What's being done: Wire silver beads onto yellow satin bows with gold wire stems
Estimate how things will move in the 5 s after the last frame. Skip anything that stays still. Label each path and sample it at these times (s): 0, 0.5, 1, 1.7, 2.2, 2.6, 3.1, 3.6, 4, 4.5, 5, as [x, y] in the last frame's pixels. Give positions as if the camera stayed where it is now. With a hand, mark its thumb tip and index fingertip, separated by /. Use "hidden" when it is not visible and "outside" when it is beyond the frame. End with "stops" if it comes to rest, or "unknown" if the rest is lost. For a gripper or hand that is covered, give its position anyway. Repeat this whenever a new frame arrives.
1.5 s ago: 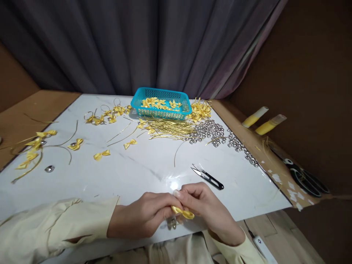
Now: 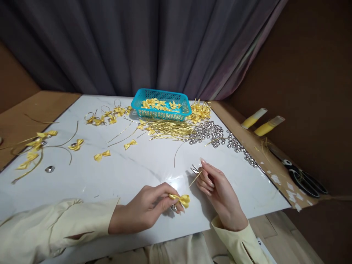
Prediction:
yellow satin bow: [180, 199] [178, 183] [179, 182] [176, 179] [175, 177] [175, 176] [173, 175] [174, 175] [175, 181] [176, 182] [175, 177]
silver bead: [174, 208] [172, 191] [173, 190] [174, 186] [176, 187] [174, 190] [175, 187] [168, 185] [170, 188] [175, 186] [176, 180]
gold wire stem: [195, 180] [193, 178] [194, 180] [192, 177] [191, 176] [189, 178] [186, 180] [183, 181] [190, 175] [190, 175] [188, 180]
left hand: [174, 198]/[179, 204] [175, 184]/[176, 189] [177, 183]/[176, 187] [175, 179]/[177, 182] [174, 176]/[175, 181] [175, 177]/[175, 181] [174, 176]/[172, 183] [173, 175]/[173, 181] [174, 179]/[174, 184] [174, 180]/[175, 185] [173, 177]/[176, 182]
right hand: [201, 160]/[211, 182] [209, 175]/[212, 194] [207, 176]/[208, 191] [211, 166]/[212, 184] [209, 171]/[211, 188] [180, 195]/[179, 205] [176, 191]/[176, 200] [189, 184]/[190, 198] [206, 160]/[211, 177] [205, 158]/[210, 174] [198, 179]/[202, 197]

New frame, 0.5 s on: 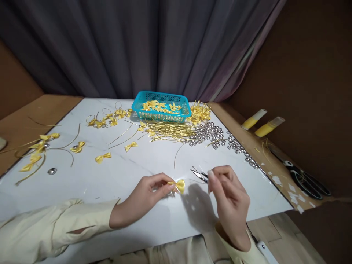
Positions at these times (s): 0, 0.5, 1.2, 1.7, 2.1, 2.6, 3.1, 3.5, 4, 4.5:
yellow satin bow: [178, 185] [178, 183] [176, 180] [175, 178] [175, 178] [173, 177] [173, 176] [175, 182] [176, 183] [175, 178]
silver bead: [172, 193] [173, 191] [174, 187] [176, 189] [174, 191] [174, 188] [168, 186] [170, 189] [175, 187] [176, 181]
gold wire stem: [193, 180] [193, 181] [192, 178] [191, 178] [189, 179] [186, 181] [183, 183] [190, 176] [190, 177] [188, 181]
left hand: [175, 185]/[176, 191] [177, 185]/[176, 189] [174, 180]/[176, 183] [173, 178]/[175, 182] [175, 179]/[175, 183] [174, 177]/[172, 184] [173, 176]/[173, 182] [174, 180]/[174, 186] [174, 181]/[175, 187] [173, 179]/[176, 183]
right hand: [209, 177]/[211, 195] [206, 177]/[207, 192] [210, 167]/[211, 185] [208, 172]/[210, 189] [180, 196]/[179, 207] [176, 192]/[176, 201] [189, 185]/[190, 200] [205, 161]/[210, 179] [205, 160]/[210, 176] [197, 180]/[202, 198]

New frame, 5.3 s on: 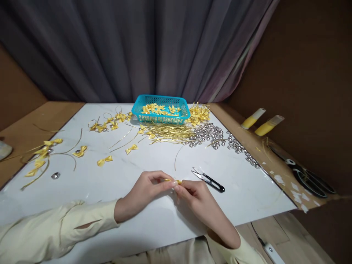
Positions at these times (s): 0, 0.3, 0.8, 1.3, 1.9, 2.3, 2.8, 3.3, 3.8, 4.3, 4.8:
yellow satin bow: [174, 181] [175, 182] [170, 175] [174, 176] [178, 183] [178, 184] [177, 185] [172, 186] [172, 188] [173, 189] [174, 190]
silver bead: [172, 189] [170, 187] [167, 179] [171, 180] [172, 187] [172, 192] [171, 192] [172, 188] [170, 190] [173, 194] [172, 196]
gold wire stem: hidden hidden [186, 177] hidden hidden hidden hidden [160, 221] hidden hidden hidden
left hand: [176, 182]/[176, 187] [175, 179]/[175, 188] [171, 171]/[169, 181] [173, 172]/[177, 179] [179, 178]/[179, 188] [178, 183]/[175, 190] [178, 181]/[174, 189] [176, 178]/[172, 185] [176, 179]/[171, 186] [177, 183]/[174, 188] [178, 182]/[176, 188]
right hand: [174, 184]/[183, 203] [173, 185]/[181, 201] [199, 169]/[205, 188] [186, 182]/[190, 198] [174, 187]/[180, 207] [174, 188]/[182, 210] [172, 191]/[177, 209] [175, 189]/[179, 204] [168, 195]/[176, 207] [173, 193]/[176, 204] [173, 195]/[180, 208]

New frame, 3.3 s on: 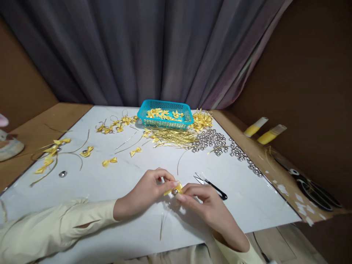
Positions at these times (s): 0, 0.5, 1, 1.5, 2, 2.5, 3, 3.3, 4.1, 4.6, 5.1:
yellow satin bow: [175, 190] [174, 192] [176, 193] [177, 194] [181, 192] [181, 185] [174, 180] [172, 176] [164, 191] stops
silver bead: [175, 192] [173, 194] [176, 198] [175, 199] [180, 198] [175, 187] [170, 183] [168, 180] hidden hidden hidden
gold wire stem: [162, 224] hidden hidden hidden [185, 220] [188, 214] [178, 189] [185, 184] [176, 169] hidden hidden
left hand: [179, 182]/[175, 189] [180, 183]/[174, 190] [180, 187]/[177, 192] [181, 187]/[179, 193] [180, 188]/[178, 195] [182, 194]/[188, 186] [174, 175]/[178, 187] [171, 171]/[177, 183] [167, 179]/[168, 178] [153, 222]/[162, 216] [152, 153]/[162, 151]
right hand: [177, 193]/[181, 208] [171, 199]/[178, 211] [177, 197]/[178, 208] [176, 199]/[182, 212] [178, 197]/[185, 209] [181, 189]/[182, 200] [181, 197]/[175, 196] [195, 186]/[191, 191] [180, 155]/[178, 156] [165, 141]/[164, 145] [173, 131]/[170, 133]

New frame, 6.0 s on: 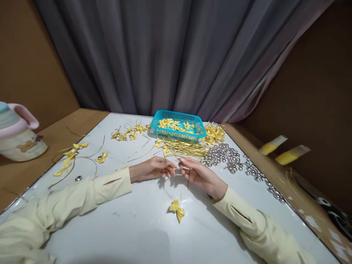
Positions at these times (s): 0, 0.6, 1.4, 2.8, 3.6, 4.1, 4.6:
gold wire stem: [177, 169] [173, 168] [175, 172] [175, 193] stops
left hand: [171, 164]/[176, 170] [170, 163]/[169, 169] [171, 174]/[169, 183] [174, 192]/[170, 200] [174, 195]/[168, 199] [174, 199]/[167, 200] [174, 200]/[166, 200]
right hand: [181, 163]/[179, 163] [183, 169]/[177, 165] [182, 180]/[183, 183] [177, 196]/[174, 199] [176, 196]/[173, 200] stops

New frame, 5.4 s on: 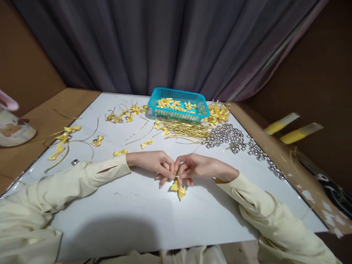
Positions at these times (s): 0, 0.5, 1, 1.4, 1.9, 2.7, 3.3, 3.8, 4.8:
silver bead: [175, 177] [176, 177] hidden hidden hidden hidden hidden hidden [191, 198]
gold wire stem: [177, 176] [177, 176] [175, 175] [184, 163] [194, 183] [193, 199] [192, 200] [193, 200] [193, 197]
left hand: [177, 179]/[169, 179] [177, 180]/[170, 182] [177, 179]/[170, 180] [183, 168]/[182, 170] [197, 185]/[193, 190] [189, 201]/[189, 206] [185, 201]/[185, 208] [188, 201]/[187, 208] [186, 178]/[173, 183]
right hand: [181, 180]/[175, 176] [178, 179]/[176, 173] [177, 175]/[176, 179] [191, 165]/[183, 170] [204, 184]/[193, 189] [200, 200]/[192, 206] [200, 204]/[191, 206] [201, 203]/[191, 206] [200, 200]/[192, 206]

